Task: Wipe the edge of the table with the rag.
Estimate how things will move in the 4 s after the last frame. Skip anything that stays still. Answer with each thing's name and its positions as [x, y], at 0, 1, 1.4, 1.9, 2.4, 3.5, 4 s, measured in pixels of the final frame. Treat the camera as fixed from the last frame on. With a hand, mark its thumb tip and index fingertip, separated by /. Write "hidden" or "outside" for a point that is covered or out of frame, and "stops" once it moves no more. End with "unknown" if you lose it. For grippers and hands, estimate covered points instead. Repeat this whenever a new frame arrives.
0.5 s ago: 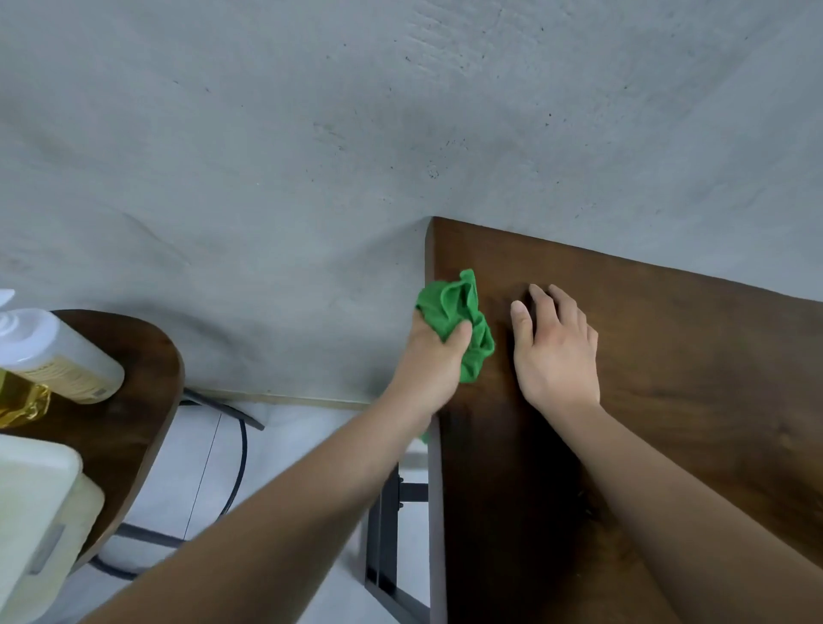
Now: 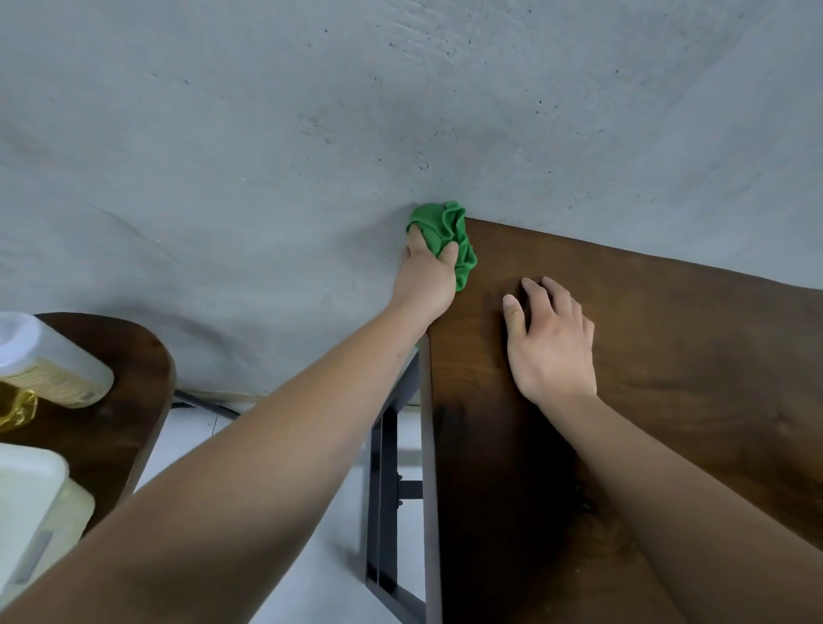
green rag: [445, 238] outside [472, 558] outside [467, 484] [494, 332] [565, 326]
left hand: [450, 242]/[418, 226] outside/[427, 559] [475, 585]/[444, 509] outside [466, 499]/[454, 446] [549, 355]/[499, 313] [666, 345]/[606, 317]
right hand: [512, 293]/[526, 279] [539, 447]/[546, 405] [538, 451]/[545, 407] [536, 444]/[543, 404] [547, 442]/[550, 403] [595, 441]/[596, 394] [681, 429]/[670, 386]

